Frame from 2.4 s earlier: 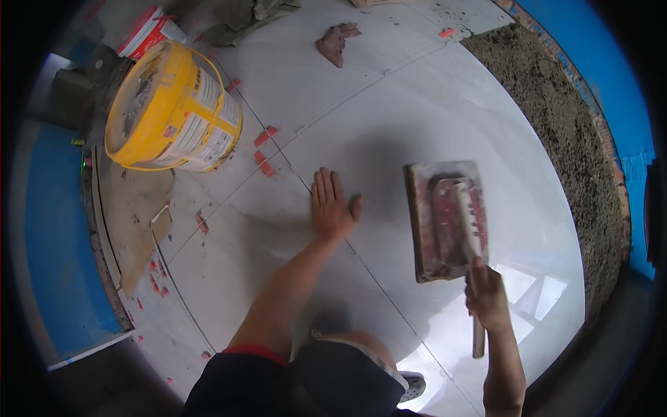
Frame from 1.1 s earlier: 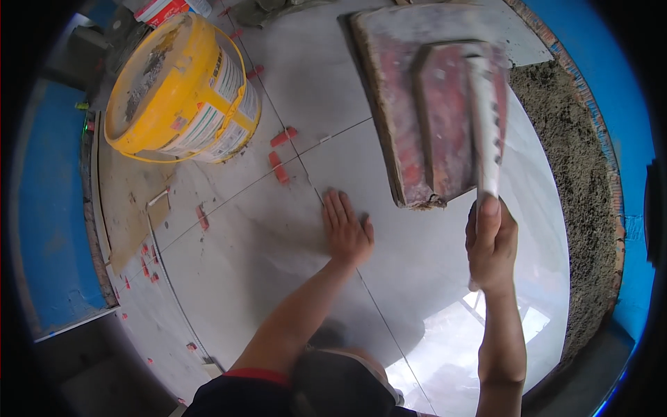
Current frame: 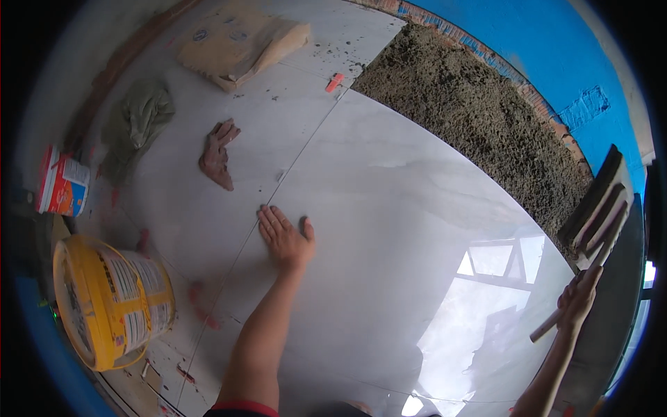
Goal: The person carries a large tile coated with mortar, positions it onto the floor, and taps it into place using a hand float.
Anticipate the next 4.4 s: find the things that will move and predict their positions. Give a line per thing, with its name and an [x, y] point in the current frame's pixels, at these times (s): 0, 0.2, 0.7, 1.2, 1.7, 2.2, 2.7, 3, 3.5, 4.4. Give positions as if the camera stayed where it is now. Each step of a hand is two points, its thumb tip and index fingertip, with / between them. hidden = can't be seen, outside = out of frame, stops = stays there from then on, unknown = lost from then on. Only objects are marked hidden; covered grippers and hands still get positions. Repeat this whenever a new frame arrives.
red rubber hand float with white handle: [596, 217] [472, 231] [483, 147] [472, 94] [464, 103] [512, 172] [557, 236] [482, 261] [429, 248] [414, 285]
right hand: [594, 272]/[575, 287] [499, 253]/[485, 276] [483, 201]/[473, 226] [483, 164]/[469, 193] [487, 174]/[472, 206] [532, 226]/[512, 250] [561, 270]/[550, 292] [492, 281]/[479, 304] [456, 272]/[446, 291] [461, 343]/[450, 355]

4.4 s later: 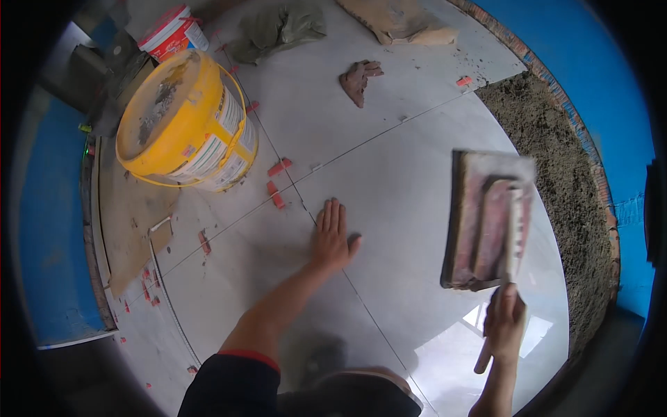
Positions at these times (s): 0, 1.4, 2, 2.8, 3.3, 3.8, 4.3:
red rubber hand float with white handle: [490, 222] [383, 198] [383, 199] [447, 288] [447, 292] [519, 217] [422, 240]
right hand: [508, 288]/[489, 308] [412, 231]/[417, 238] [410, 222]/[415, 232] [448, 315]/[439, 331] [449, 319]/[438, 338] [504, 293]/[484, 302] [435, 268]/[435, 286]

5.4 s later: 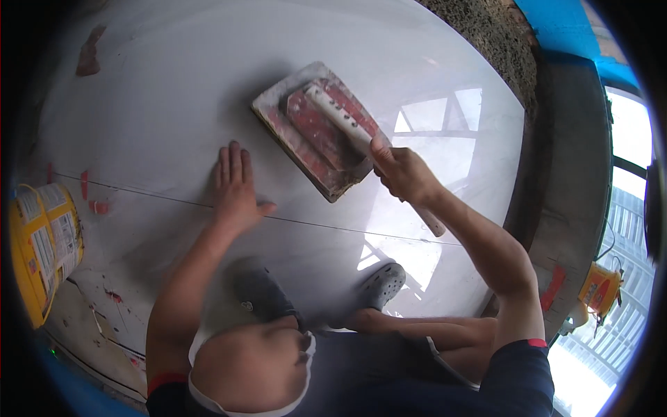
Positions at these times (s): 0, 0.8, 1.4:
red rubber hand float with white handle: [321, 130] [376, 141] [371, 151]
left hand: [262, 201]/[232, 149] [275, 212]/[258, 145] [362, 146]/[384, 121]
right hand: [378, 139]/[388, 181] [387, 169]/[376, 191] [378, 263]/[371, 269]

